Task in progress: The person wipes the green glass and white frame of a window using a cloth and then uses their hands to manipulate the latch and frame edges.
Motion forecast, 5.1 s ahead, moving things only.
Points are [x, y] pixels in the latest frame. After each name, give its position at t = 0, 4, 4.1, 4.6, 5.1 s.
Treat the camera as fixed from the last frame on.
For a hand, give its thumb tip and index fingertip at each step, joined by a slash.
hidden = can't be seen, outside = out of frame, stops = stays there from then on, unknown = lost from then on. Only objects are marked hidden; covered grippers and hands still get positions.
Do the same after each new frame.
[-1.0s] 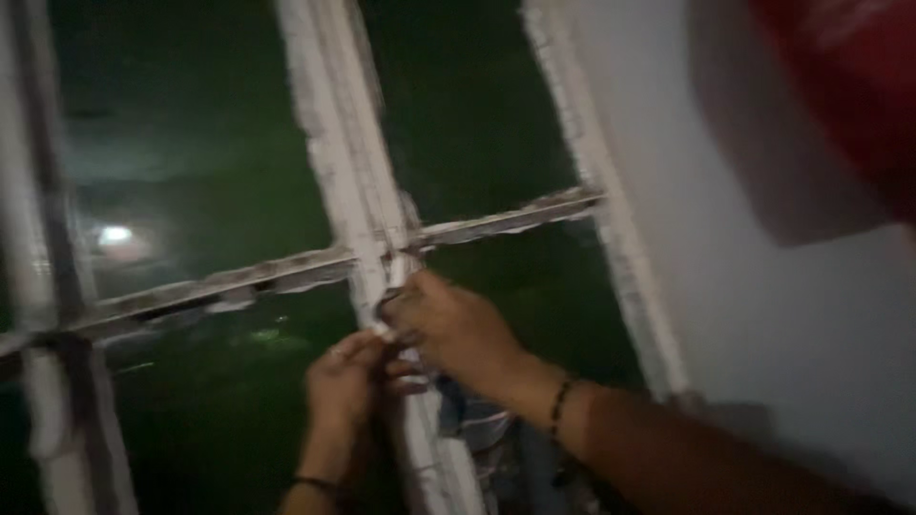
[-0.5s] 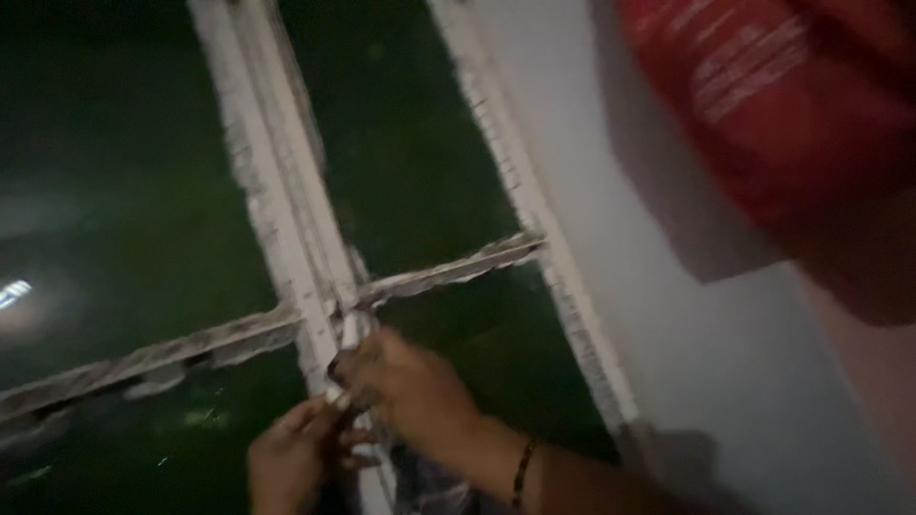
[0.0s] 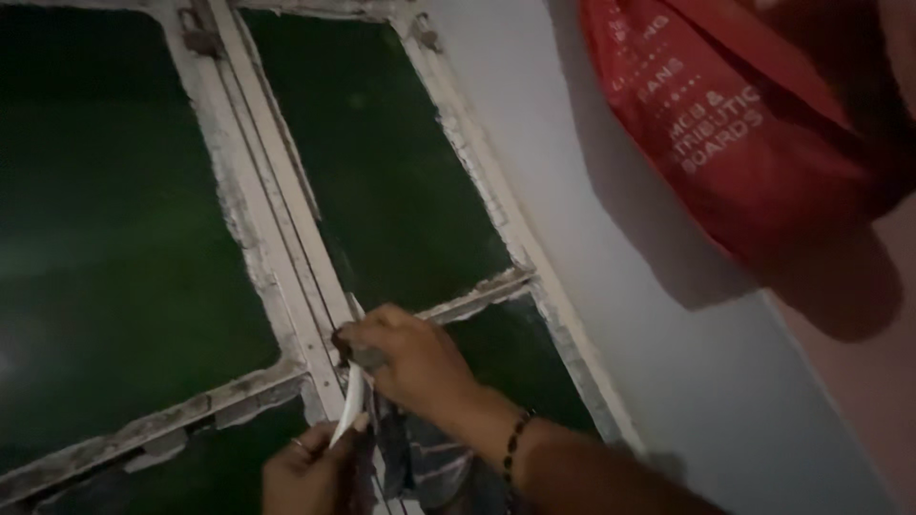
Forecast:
dark floral-print cloth: [418, 443] [398, 375] [405, 372] [394, 395] [401, 397]
right hand: [373, 362]/[342, 334] [348, 352]/[318, 356] [347, 358]/[319, 361] [388, 362]/[354, 347] [396, 379]/[372, 351]

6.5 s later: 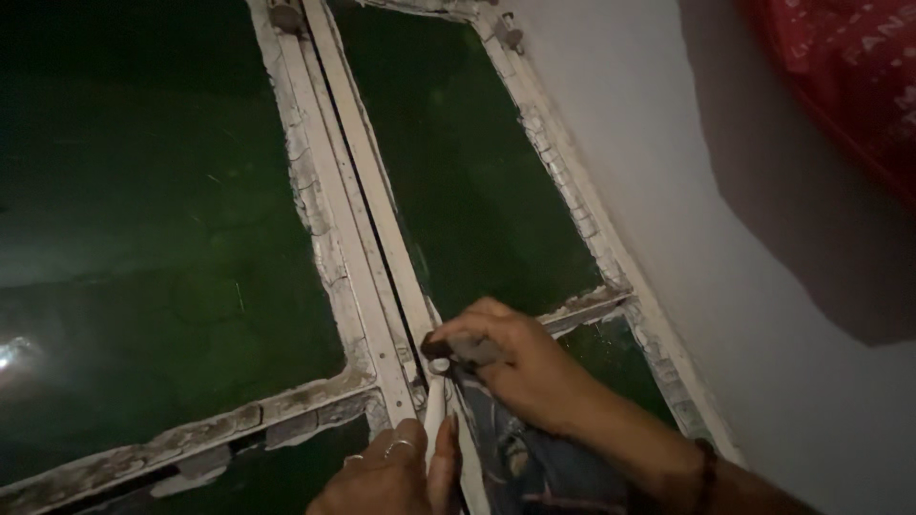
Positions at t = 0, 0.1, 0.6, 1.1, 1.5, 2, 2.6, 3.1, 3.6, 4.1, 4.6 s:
dark floral-print cloth: [504, 436] [505, 437] [475, 441] [487, 432] [485, 432] [481, 438] [490, 444] [502, 436] stops
left hand: [444, 431]/[417, 443] [443, 432]/[416, 444] [440, 437]/[418, 430] [452, 419]/[422, 435] [451, 422]/[423, 429] [453, 423]/[421, 431] [449, 428]/[428, 424] [449, 426]/[422, 441] [447, 426]/[415, 449] [447, 417]/[416, 440] [449, 422]/[420, 441]
right hand: [478, 368]/[434, 346] [477, 376]/[444, 353] [488, 434]/[435, 378] [473, 396]/[451, 339] [469, 406]/[450, 356] [471, 411]/[453, 360] [489, 426]/[454, 379] [493, 373]/[443, 342] [502, 390]/[456, 354] [489, 358]/[441, 325] [442, 323]/[426, 307]

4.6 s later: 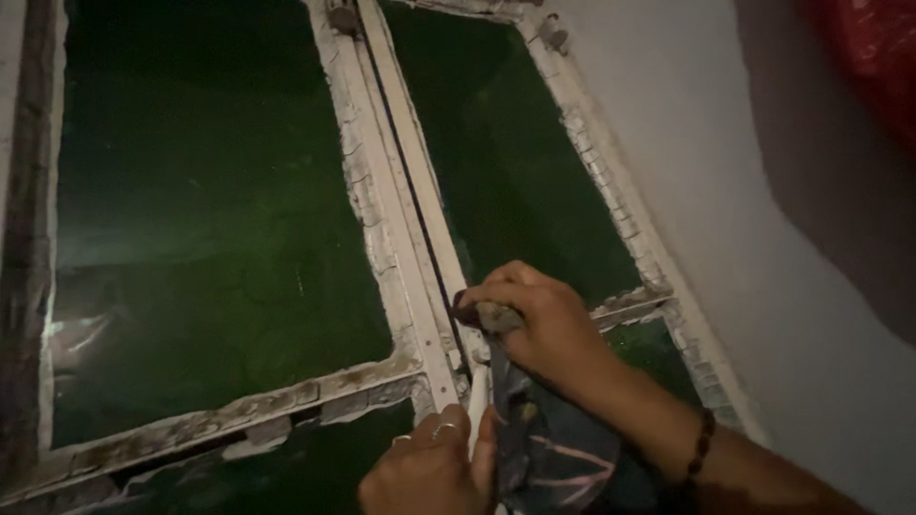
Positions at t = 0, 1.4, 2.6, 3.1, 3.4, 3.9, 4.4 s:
dark floral-print cloth: [541, 426] [561, 439] [514, 457] [541, 456] [533, 453] [529, 461] [523, 461]
left hand: [487, 417]/[458, 435] [489, 435]/[460, 443] [485, 435]/[455, 435] [486, 427]/[456, 451] [486, 428]/[456, 449] [482, 421]/[453, 439] [480, 432]/[454, 444]
right hand: [482, 318]/[466, 302] [524, 366]/[479, 352] [513, 428]/[484, 376] [527, 414]/[509, 363] [520, 418]/[500, 365] [511, 419]/[484, 368] [501, 415]/[479, 377]

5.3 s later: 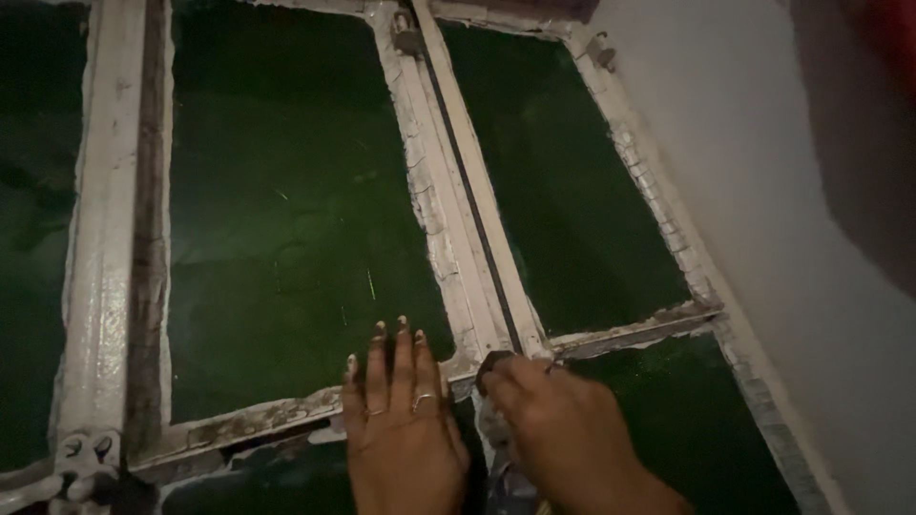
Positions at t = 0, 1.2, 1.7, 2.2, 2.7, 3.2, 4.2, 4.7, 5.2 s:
dark floral-print cloth: [504, 443] [485, 407] [492, 387] [494, 397] [458, 445] [467, 457] [454, 483] [443, 461] [432, 428]
left hand: [436, 385]/[416, 334] [458, 371]/[462, 318] [498, 372]/[508, 325] [494, 369]/[509, 329] [463, 392]/[483, 358] [464, 417]/[484, 385] [438, 476]/[436, 442] [426, 450]/[430, 416] [418, 391]/[421, 363]
right hand: [511, 412]/[489, 378] [491, 480]/[498, 429] [502, 481]/[506, 475] [490, 490]/[498, 453] [512, 486]/[530, 403] [515, 483]/[534, 399] [492, 505]/[523, 398] [477, 501]/[517, 404] [475, 493]/[513, 411]

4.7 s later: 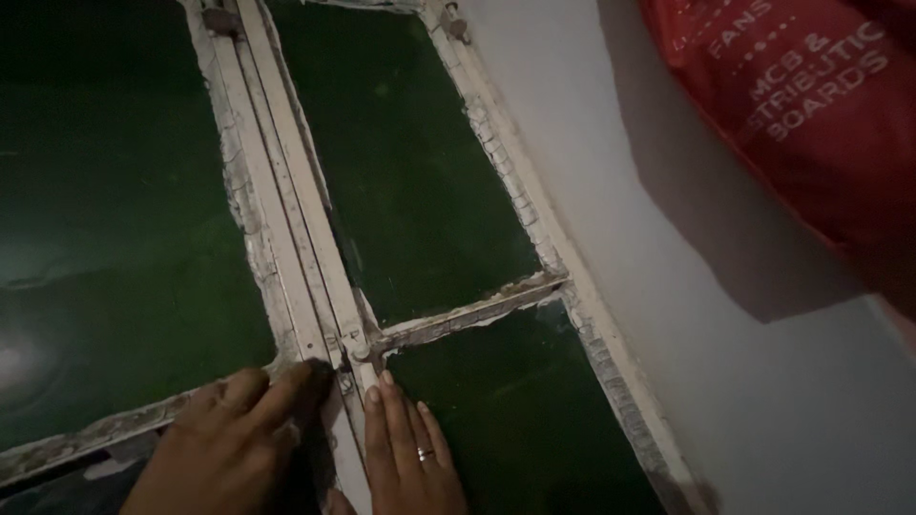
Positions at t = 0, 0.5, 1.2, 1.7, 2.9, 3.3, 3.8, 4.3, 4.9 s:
dark floral-print cloth: [303, 451] [292, 419] [302, 424] [301, 425] [300, 449] [321, 454] [308, 454] [305, 466] [312, 464]
left hand: [286, 441]/[295, 407] [278, 384]/[286, 355] [300, 387]/[308, 366] [313, 364]/[342, 328] [320, 364]/[344, 348] [328, 346]/[336, 334] [325, 353]/[325, 343] [315, 359]/[332, 340] [312, 358]/[318, 341]
right hand: [333, 487]/[379, 394] [336, 479]/[379, 400] [381, 440]/[384, 405] [379, 430]/[387, 400] [352, 478]/[390, 405] [384, 453]/[386, 403] [377, 454]/[381, 408] [377, 455]/[381, 399] [362, 462]/[367, 411]

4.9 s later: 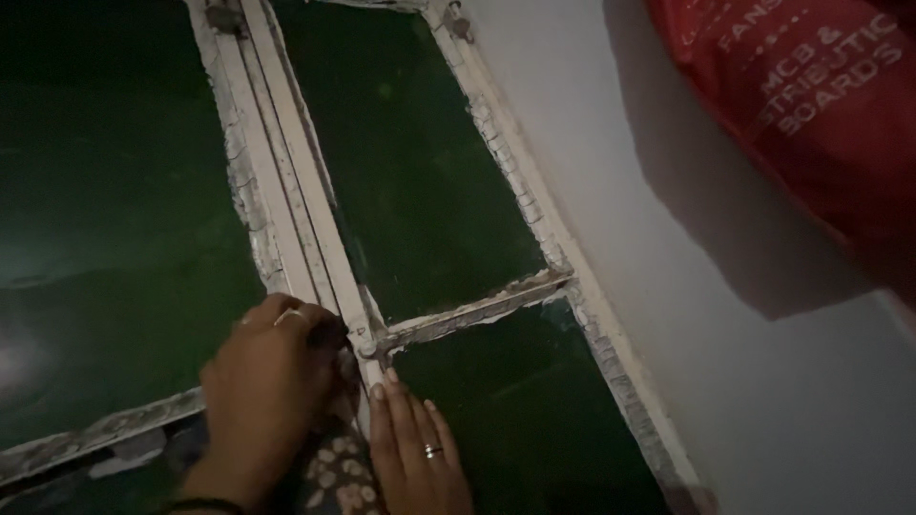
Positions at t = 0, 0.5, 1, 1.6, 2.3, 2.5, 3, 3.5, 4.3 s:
dark floral-print cloth: [332, 443] [332, 454] [329, 434] [326, 443] [326, 436] [333, 450] [341, 450] [345, 455] [331, 483]
left hand: [327, 341]/[331, 324] [322, 354]/[327, 342] [326, 318]/[328, 307] [338, 352]/[335, 335] [320, 327]/[330, 310] [331, 341]/[336, 322] [334, 411]/[336, 369] [339, 444]/[349, 375] [327, 450]/[325, 421]
right hand: [377, 443]/[380, 393] [374, 442]/[385, 387] [367, 448]/[384, 390] [381, 440]/[384, 397] [382, 443]/[382, 398] [379, 447]/[384, 398] [372, 467]/[384, 395] [361, 484]/[380, 401] [358, 491]/[375, 405]

